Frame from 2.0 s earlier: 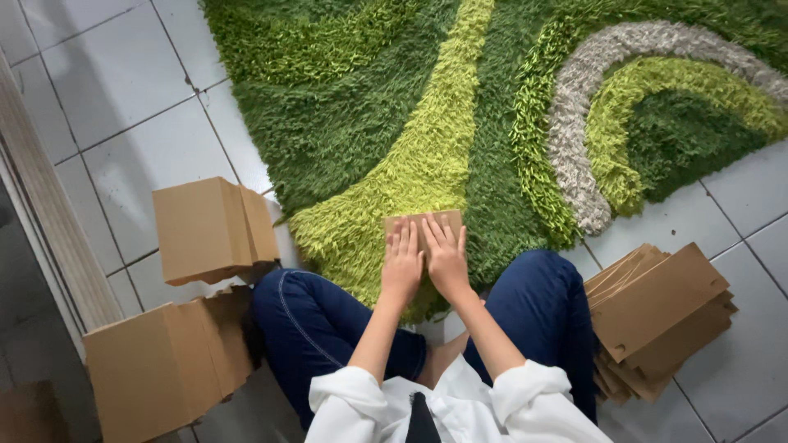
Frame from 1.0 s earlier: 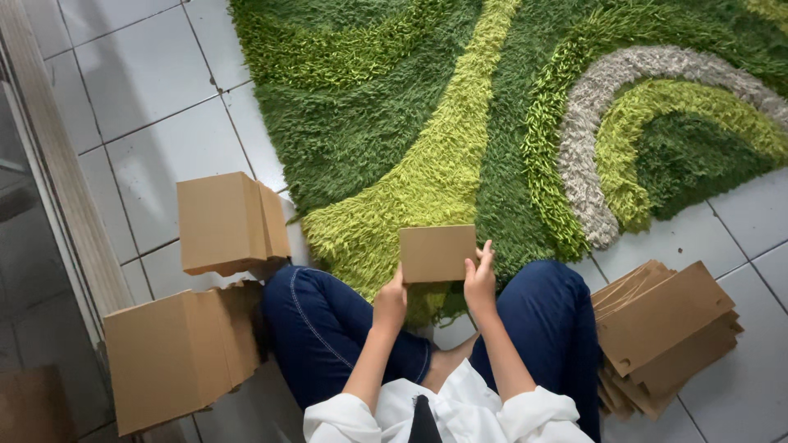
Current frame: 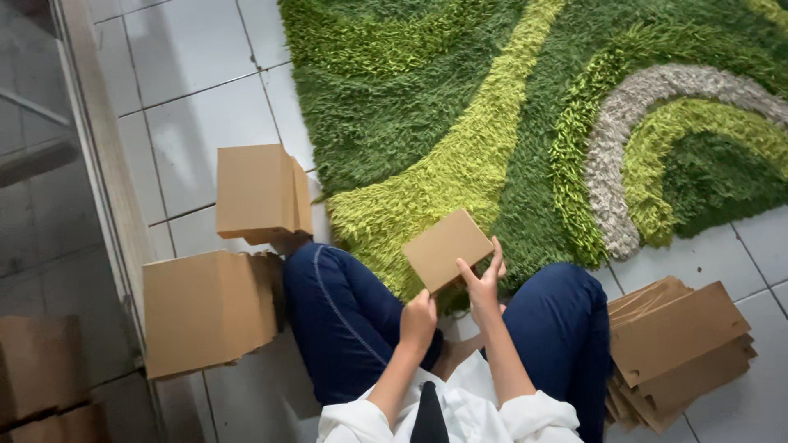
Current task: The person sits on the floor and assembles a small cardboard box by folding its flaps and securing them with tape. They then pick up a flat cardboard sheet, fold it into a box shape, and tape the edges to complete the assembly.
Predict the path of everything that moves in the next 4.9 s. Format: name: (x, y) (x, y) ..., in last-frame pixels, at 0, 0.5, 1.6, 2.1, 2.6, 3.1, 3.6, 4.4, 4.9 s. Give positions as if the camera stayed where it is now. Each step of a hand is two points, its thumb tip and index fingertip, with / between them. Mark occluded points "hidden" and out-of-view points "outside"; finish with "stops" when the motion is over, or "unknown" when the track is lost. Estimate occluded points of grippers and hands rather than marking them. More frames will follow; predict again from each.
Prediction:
small brown cardboard box: (447, 250) (308, 159) (235, 170) stops
flat die-cut cardboard sheet: (678, 333) (678, 333) (678, 333) (678, 333) (688, 335) (679, 334) (665, 290) (454, 246) (468, 212)
left hand: (432, 301)/(431, 300) (347, 287)/(355, 276) (368, 289)/(376, 286) (618, 373)/(626, 366) (628, 378)/(637, 380) (628, 372)/(640, 373) (557, 278)/(563, 275) (424, 264)/(419, 255) (423, 257)/(420, 252)
right hand: (456, 259)/(495, 236) (326, 160)/(370, 130) (361, 168)/(382, 148) (649, 309)/(675, 312) (654, 357)/(712, 402) (655, 369)/(690, 394) (677, 321)/(707, 327) (464, 283)/(474, 283) (480, 259)/(464, 231)

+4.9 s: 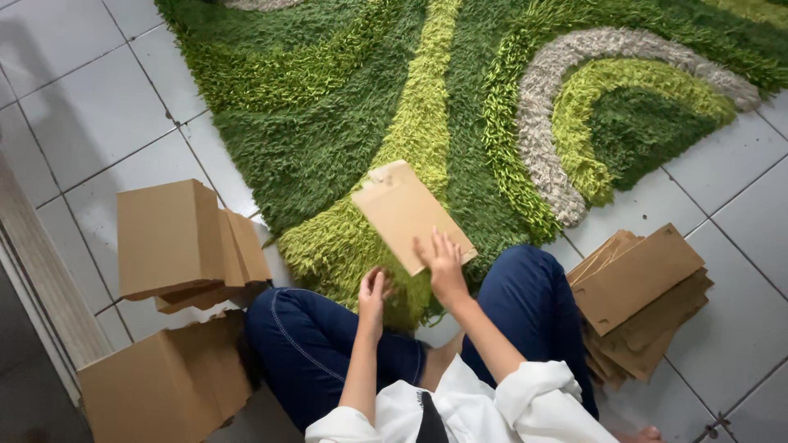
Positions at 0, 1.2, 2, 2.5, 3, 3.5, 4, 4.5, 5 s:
flat die-cut cardboard sheet: (411, 218) (410, 219) (388, 235) (401, 225) (391, 214) (389, 217) (385, 226) (390, 222) (389, 219)
left hand: (381, 272)/(378, 267) (389, 267)/(393, 261) (358, 299)/(341, 280) (356, 297)/(341, 275) (330, 259)/(302, 260) (361, 276)/(339, 263) (367, 265)/(356, 273) (357, 258)/(353, 260) (364, 257)/(359, 261)
right hand: (435, 260)/(412, 237) (435, 268)/(426, 250) (450, 273)/(437, 240) (469, 251)/(468, 221) (471, 238)/(484, 220) (458, 249)/(463, 240) (450, 266)/(457, 254) (464, 253)/(487, 233) (412, 283)/(412, 279)

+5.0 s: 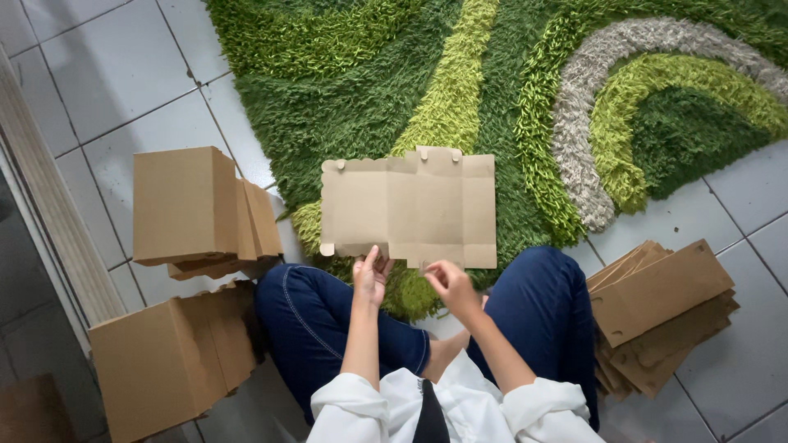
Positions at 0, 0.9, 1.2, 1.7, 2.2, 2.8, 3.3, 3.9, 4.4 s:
flat die-cut cardboard sheet: (409, 209) (411, 206) (413, 212) (413, 212) (411, 210) (423, 219) stops
left hand: (378, 244)/(373, 248) (412, 272)/(410, 269) (402, 263)/(398, 263) (422, 277)/(421, 265) (429, 294)/(423, 266) stops
right hand: (426, 276)/(426, 272) (507, 250)/(508, 242) (460, 260)/(448, 233) (457, 273)/(436, 238) (471, 248)/(466, 225) (474, 260)/(468, 234) (469, 230)/(474, 227) (457, 276)/(452, 238) (458, 274)/(452, 236)

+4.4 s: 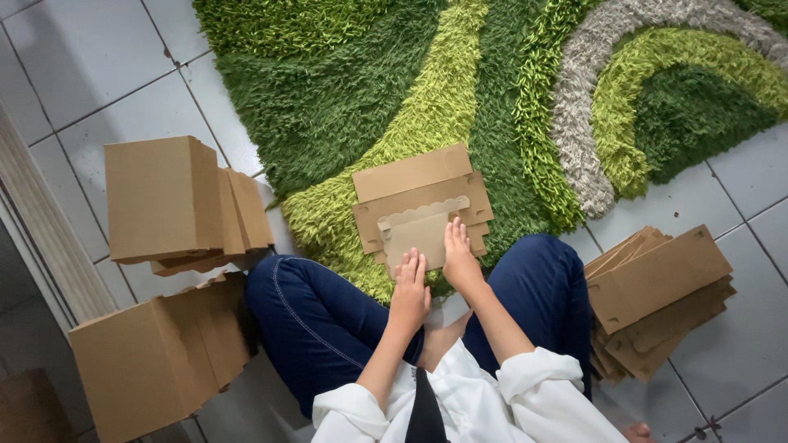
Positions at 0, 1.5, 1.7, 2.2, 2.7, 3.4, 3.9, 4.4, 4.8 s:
left hand: (427, 290)/(423, 256) (426, 291)/(421, 259) (426, 291)/(421, 259) (427, 290)/(421, 258) (427, 290)/(422, 257) (425, 289)/(421, 257) (417, 287)/(399, 257) (433, 261)/(409, 234) (440, 262)/(410, 232)
right hand: (456, 263)/(450, 224) (454, 290)/(453, 260) (458, 282)/(454, 264) (466, 228)/(462, 198) (458, 239)/(445, 205) (460, 277)/(451, 238) (460, 274)/(451, 237) stops

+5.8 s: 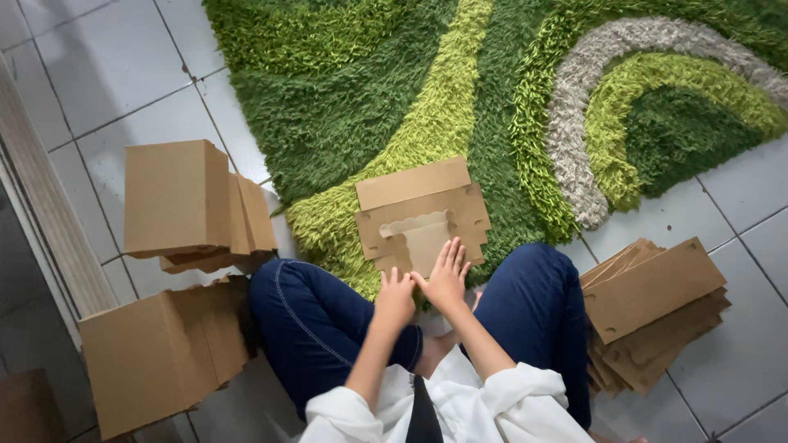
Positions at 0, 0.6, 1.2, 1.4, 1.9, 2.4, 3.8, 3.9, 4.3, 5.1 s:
left hand: (406, 295)/(415, 280) (403, 268)/(403, 241) (407, 263)/(403, 243) (410, 271)/(407, 252) (427, 284)/(428, 260) (433, 286)/(432, 254) (413, 257)/(417, 234) (412, 257)/(418, 235) (414, 259)/(417, 236) (402, 263)/(409, 237)
right hand: (411, 275)/(448, 244) (415, 277)/(449, 244) (417, 278)/(450, 244) (420, 277)/(450, 244) (454, 261)/(446, 234) (461, 241)/(454, 223) (438, 256)/(425, 236) (437, 259)/(425, 237) (424, 260)/(413, 235) (454, 265)/(449, 221)

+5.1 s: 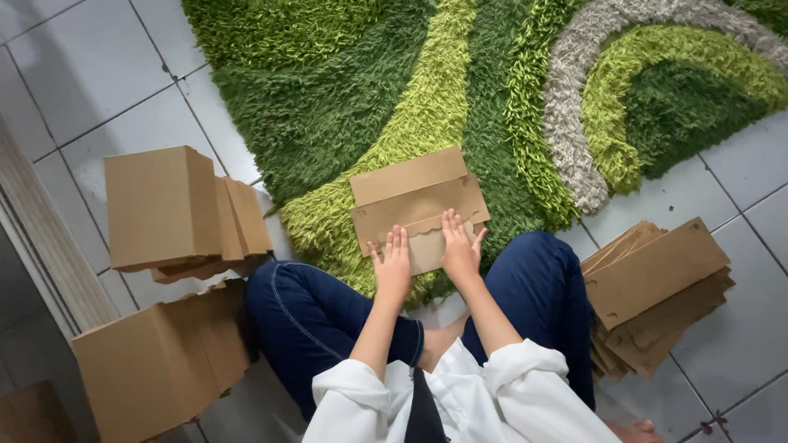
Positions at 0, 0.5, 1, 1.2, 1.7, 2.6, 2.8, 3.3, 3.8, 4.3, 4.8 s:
left hand: (400, 258)/(405, 231) (389, 259)/(390, 236) (386, 259)/(389, 236) (386, 261)/(390, 235) (382, 266)/(388, 236) (383, 264)/(388, 236) (382, 266)/(388, 235) (384, 281)/(384, 235) (394, 297)/(380, 262) (419, 279)/(406, 251) (422, 258)/(402, 231)
right hand: (452, 257)/(445, 213) (450, 254)/(441, 217) (407, 258)/(393, 234) (423, 256)/(402, 230) (465, 251)/(458, 212) (434, 261)/(411, 224) (453, 254)/(445, 213) (479, 251)/(476, 215) (456, 265)/(449, 234) (452, 273)/(447, 238) (454, 267)/(448, 228)

